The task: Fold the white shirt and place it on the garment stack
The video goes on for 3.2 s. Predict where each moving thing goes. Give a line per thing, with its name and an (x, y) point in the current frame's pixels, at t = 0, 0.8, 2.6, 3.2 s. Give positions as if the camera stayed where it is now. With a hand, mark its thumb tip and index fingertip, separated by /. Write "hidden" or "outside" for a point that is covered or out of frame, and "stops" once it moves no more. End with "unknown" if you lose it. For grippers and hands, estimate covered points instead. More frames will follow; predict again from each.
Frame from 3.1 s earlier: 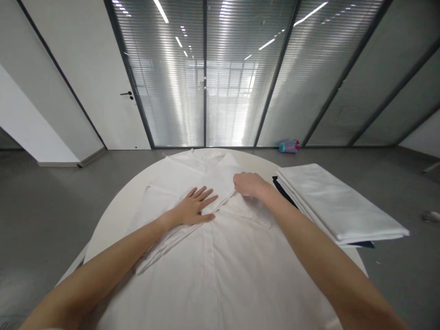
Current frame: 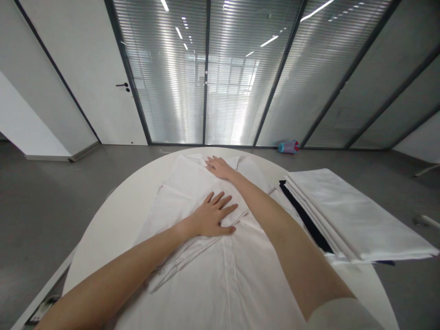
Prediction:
white shirt: (219, 244) (220, 244) (208, 254) (183, 254)
right hand: (207, 168)/(204, 162) (218, 166)/(217, 160) (250, 172)/(251, 171) (220, 158)/(223, 159)

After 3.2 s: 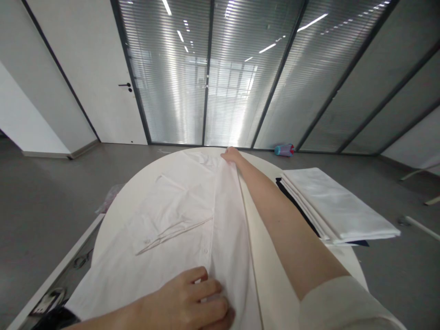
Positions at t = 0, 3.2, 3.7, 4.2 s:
right hand: (223, 157)/(225, 158) (218, 158)/(216, 158) (211, 159)/(216, 156) (210, 160)/(218, 156)

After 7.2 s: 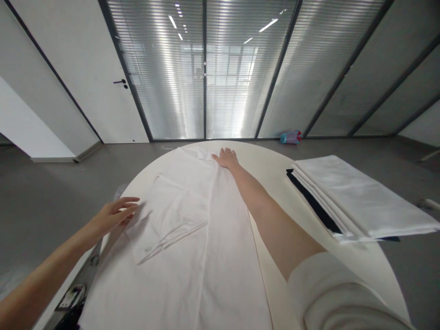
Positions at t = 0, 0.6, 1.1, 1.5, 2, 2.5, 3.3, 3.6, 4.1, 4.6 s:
white shirt: (191, 235) (191, 235) (193, 236) (191, 234) (198, 227) (197, 227) (195, 228) (200, 228) (204, 232) (212, 238)
left hand: (140, 206)/(139, 202) (140, 201)/(144, 195) (147, 195)/(151, 197) (145, 196)/(146, 203) (148, 196)/(150, 202) (147, 195)/(149, 202) (145, 193)/(148, 201) (149, 188)/(149, 186) (172, 166)/(165, 166) (188, 156)/(186, 154)

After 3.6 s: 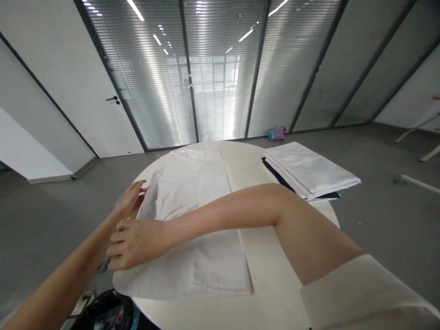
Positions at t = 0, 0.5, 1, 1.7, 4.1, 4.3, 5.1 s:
white shirt: (192, 209) (196, 213) (202, 215) (207, 219) (204, 220) (205, 219) (210, 214)
left hand: (148, 183)/(148, 182) (166, 166)/(160, 166) (180, 156)/(178, 155) (199, 160)/(199, 158) (199, 154)/(197, 153) (202, 154)/(200, 152) (218, 199)/(223, 185)
right hand: (114, 255)/(120, 262) (160, 247)/(172, 252) (186, 253)/(199, 257) (210, 276)/(217, 275) unknown

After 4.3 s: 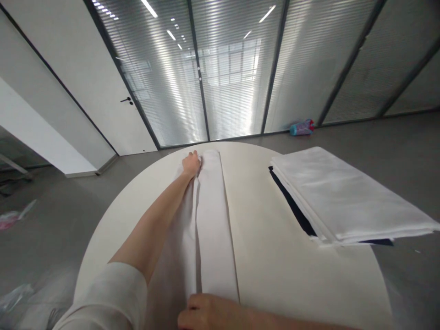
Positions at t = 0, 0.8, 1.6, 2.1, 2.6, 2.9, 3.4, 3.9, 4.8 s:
white shirt: (196, 237) (183, 249) (188, 246) (192, 243) stops
left hand: (197, 160)/(196, 156) (202, 223)/(211, 204) (199, 225)/(209, 208) (191, 222)/(198, 201) unknown

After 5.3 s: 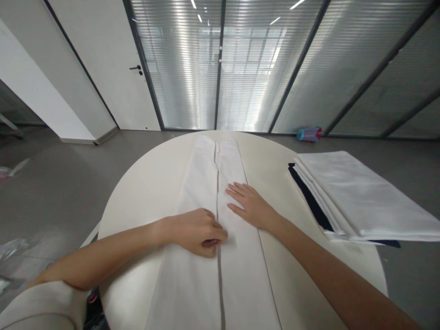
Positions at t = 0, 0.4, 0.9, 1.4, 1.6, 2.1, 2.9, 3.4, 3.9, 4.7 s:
left hand: (213, 240)/(214, 243) (208, 194)/(213, 193) (211, 196)/(212, 199) (212, 190)/(207, 202) (206, 189)/(202, 205) (209, 189)/(210, 194) (206, 189)/(215, 171) (219, 204)/(219, 172) (219, 209)/(217, 173) (213, 195)/(214, 174)
right hand: (228, 205)/(224, 192) (226, 212)/(230, 215) (231, 205)/(233, 213) (236, 199)/(231, 201) (235, 195)/(227, 188) (244, 194)/(230, 192) (244, 198)/(235, 202) (216, 220)/(215, 189) (224, 211)/(228, 179) (246, 191)/(247, 182)

